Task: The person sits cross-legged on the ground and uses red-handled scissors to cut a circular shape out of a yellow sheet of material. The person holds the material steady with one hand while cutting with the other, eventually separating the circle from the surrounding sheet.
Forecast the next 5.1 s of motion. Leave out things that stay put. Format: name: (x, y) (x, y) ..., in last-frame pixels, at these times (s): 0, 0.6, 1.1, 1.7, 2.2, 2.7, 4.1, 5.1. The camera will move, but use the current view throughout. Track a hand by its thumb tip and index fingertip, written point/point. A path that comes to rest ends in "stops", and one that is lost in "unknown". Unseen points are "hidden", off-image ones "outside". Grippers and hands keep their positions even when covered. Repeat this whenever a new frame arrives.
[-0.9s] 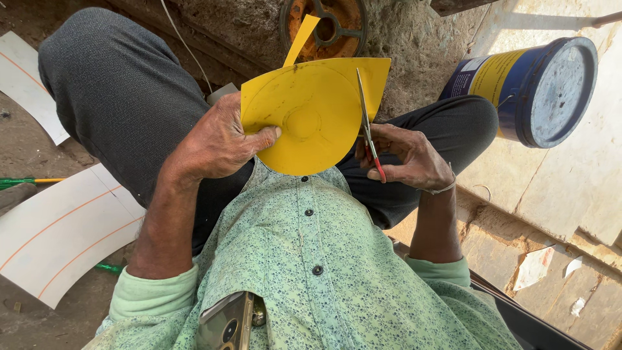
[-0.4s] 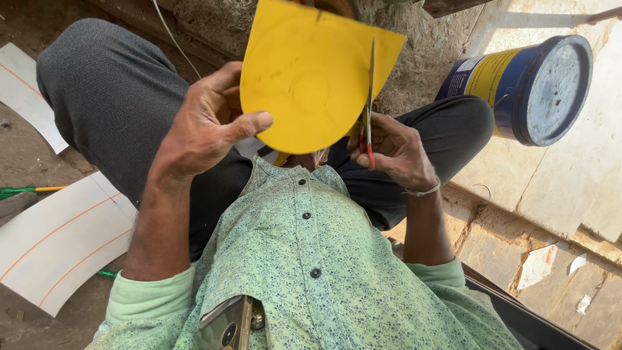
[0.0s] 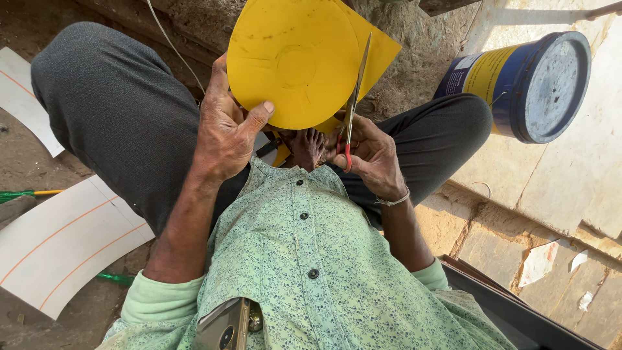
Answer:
left hand: (273, 104)/(253, 53) (268, 101)/(261, 64) (268, 104)/(262, 68) (269, 110)/(264, 72) (266, 118)/(267, 80) (268, 125)/(271, 85) (274, 110)/(251, 56) (272, 117)/(257, 68)
right hand: (337, 161)/(340, 112) (342, 163)/(343, 115) (347, 165)/(345, 116) (357, 167)/(351, 121) (362, 170)/(355, 122) (368, 172)/(360, 124) (343, 165)/(341, 120) (353, 169)/(347, 124)

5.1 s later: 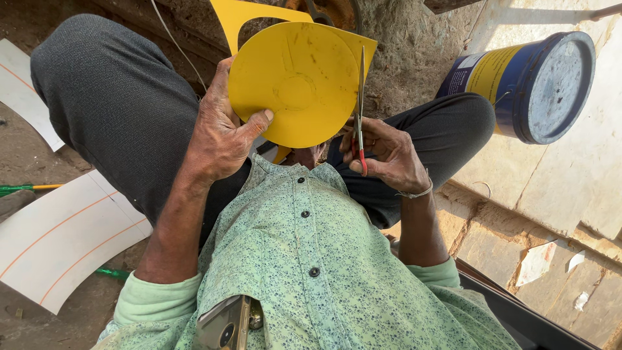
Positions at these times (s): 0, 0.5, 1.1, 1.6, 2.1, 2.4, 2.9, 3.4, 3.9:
left hand: (272, 114)/(258, 65) (273, 119)/(267, 72) (271, 126)/(271, 78) (273, 135)/(274, 85) (274, 141)/(286, 95) (276, 128)/(269, 71) (274, 112)/(254, 53) (272, 110)/(253, 52) (273, 115)/(258, 56)
right hand: (354, 168)/(348, 122) (361, 170)/(353, 124) (368, 175)/(358, 128) (373, 176)/(360, 130) (376, 177)/(364, 131) (367, 165)/(358, 120) (353, 165)/(348, 119) stops

